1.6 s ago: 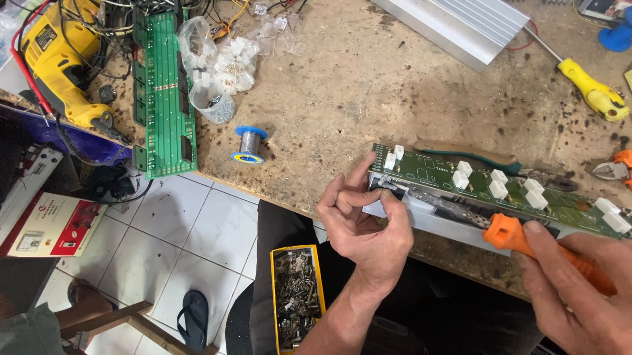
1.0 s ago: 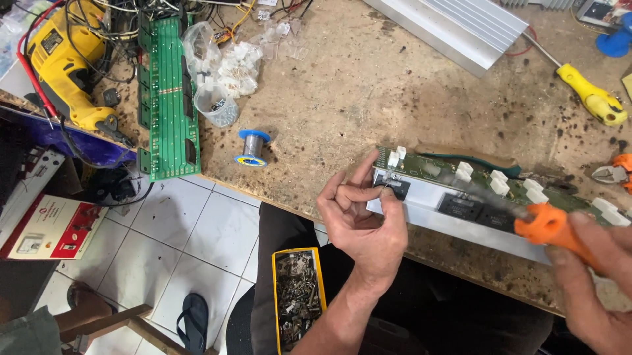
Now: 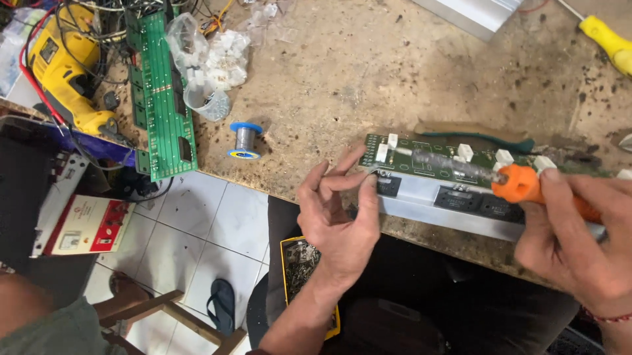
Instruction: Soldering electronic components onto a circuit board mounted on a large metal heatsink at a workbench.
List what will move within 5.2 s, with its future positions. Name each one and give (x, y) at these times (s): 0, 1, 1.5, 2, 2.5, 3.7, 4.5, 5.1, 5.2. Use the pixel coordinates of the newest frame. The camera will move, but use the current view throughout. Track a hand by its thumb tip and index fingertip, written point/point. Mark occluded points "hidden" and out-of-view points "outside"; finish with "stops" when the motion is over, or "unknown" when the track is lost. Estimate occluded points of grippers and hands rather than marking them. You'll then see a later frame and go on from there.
orange-handled soldering iron: (516, 184) (520, 166) (521, 172) (525, 155) (512, 180) (510, 191) stops
circuit board mounted on metal heatsink: (491, 194) (491, 182) (488, 182) stops
left hand: (370, 180)/(333, 165) (371, 171)/(337, 157) (377, 168)/(349, 135) (340, 161)/(328, 138) (367, 179)/(336, 157) (379, 170)/(357, 156) (379, 170)/(360, 166) (359, 161)/(338, 149) (320, 153)/(299, 141)
right hand: (530, 201)/(546, 170) (532, 173)/(551, 154) (543, 193)/(550, 156) (543, 172)/(558, 144) (530, 206)/(542, 166) (519, 227)/(538, 191) (527, 220)/(540, 187) (523, 222)/(539, 191) (522, 223)/(528, 216)

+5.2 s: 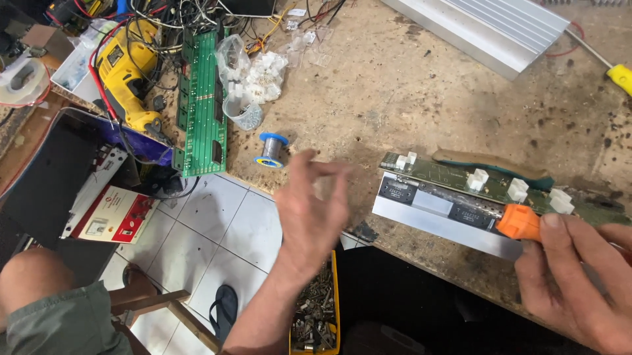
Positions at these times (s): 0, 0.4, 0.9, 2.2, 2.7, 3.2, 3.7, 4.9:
left hand: (338, 167)/(320, 153) (346, 176)/(340, 155) (394, 216)/(363, 154) (389, 208)/(382, 166) (392, 207)/(384, 164) (393, 208)/(385, 167) (393, 210)/(385, 165) (382, 216)/(381, 168)
right hand: (530, 256)/(536, 249) (531, 262)/(533, 236) (536, 256)/(552, 218) (538, 252)/(550, 216) (539, 250)/(553, 217) (537, 264)/(553, 221) (539, 253)/(552, 218) (535, 249)/(551, 209)

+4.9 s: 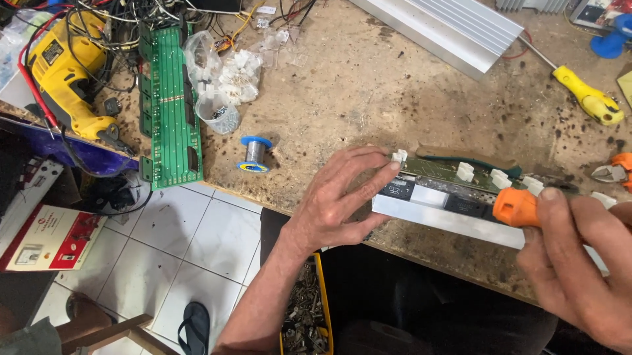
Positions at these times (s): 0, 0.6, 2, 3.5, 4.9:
orange-handled soldering iron: (515, 208) (567, 202) (533, 142) (532, 229) (506, 221)
circuit board mounted on metal heatsink: (491, 204) (495, 209) (496, 202) (513, 202) (496, 205)
left hand: (395, 214)/(395, 167) (394, 211)/(391, 166) (393, 175)/(403, 165) (390, 162)/(411, 162) (386, 165)/(402, 167)
right hand: (537, 233)/(550, 196) (580, 223)/(571, 183) (543, 160)/(556, 147) (547, 249)/(564, 220) (519, 245)/(531, 215)

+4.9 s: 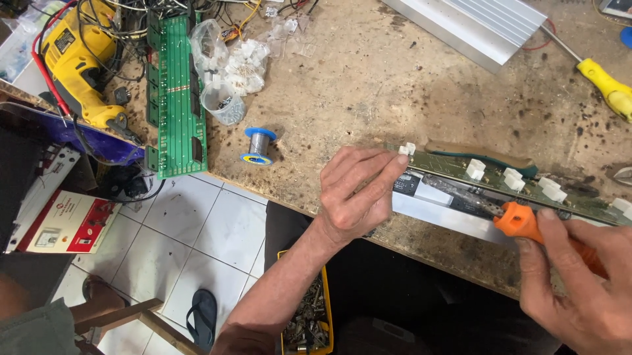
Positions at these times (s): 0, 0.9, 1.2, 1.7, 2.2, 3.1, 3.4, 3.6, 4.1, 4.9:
circuit board mounted on metal heatsink: (504, 204) (507, 204) (507, 205) (507, 205) (507, 206) (529, 202) (523, 202) (515, 201) (493, 202) (500, 204)
left hand: (389, 158)/(405, 160) (388, 160)/(406, 162) (386, 159)/(405, 162) (386, 160)/(406, 160) (384, 162)/(407, 161) (393, 155)/(418, 158) (392, 153)/(412, 156) (387, 158)/(404, 155) (388, 159)/(399, 161) (388, 161)/(404, 164)
right hand: (529, 248)/(544, 216) (527, 240)/(537, 218) (532, 242)/(537, 221) (530, 249)/(538, 230) (536, 256)/(546, 229) (539, 260)/(550, 229) (535, 249)/(544, 226) (532, 256)/(544, 225) (528, 243)/(539, 220) (530, 248)/(541, 228)

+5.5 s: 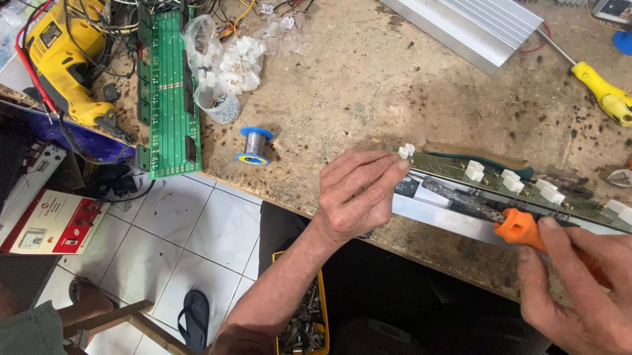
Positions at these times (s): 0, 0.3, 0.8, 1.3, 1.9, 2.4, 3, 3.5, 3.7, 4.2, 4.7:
orange-handled soldering iron: (517, 228) (521, 223) (529, 207) (555, 211) (526, 215) (525, 215) (527, 198) (544, 208) (551, 212) (584, 186) (588, 169)
circuit board mounted on metal heatsink: (504, 206) (504, 209) (504, 211) (504, 213) (509, 209) (504, 208) (505, 211) (508, 210) (512, 210) (521, 214) (528, 209)
right hand: (531, 250)/(546, 224) (535, 258)/(551, 214) (550, 227)/(549, 190) (560, 229)/(558, 183) (541, 251)/(557, 203) (543, 235)/(551, 199) (556, 198)/(544, 180) unknown

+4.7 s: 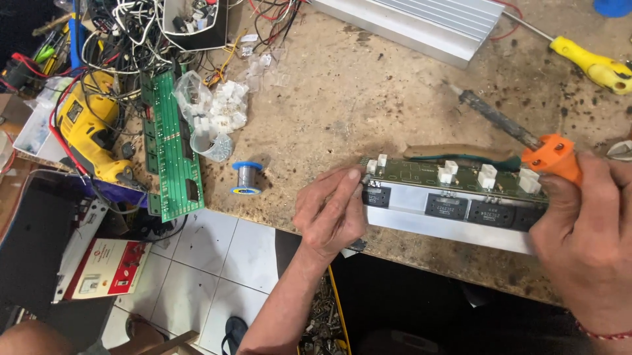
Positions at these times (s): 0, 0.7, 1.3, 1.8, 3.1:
circuit board mounted on metal heatsink: (484, 207) (463, 207) (447, 206) (457, 210) (469, 210)
left hand: (351, 180)/(354, 174) (346, 179)/(349, 170) (349, 176)/(341, 157) (347, 178)/(352, 159) (356, 192)/(341, 142)
right hand: (548, 174)/(586, 154) (562, 177)/(581, 155) (559, 175)/(578, 159) stops

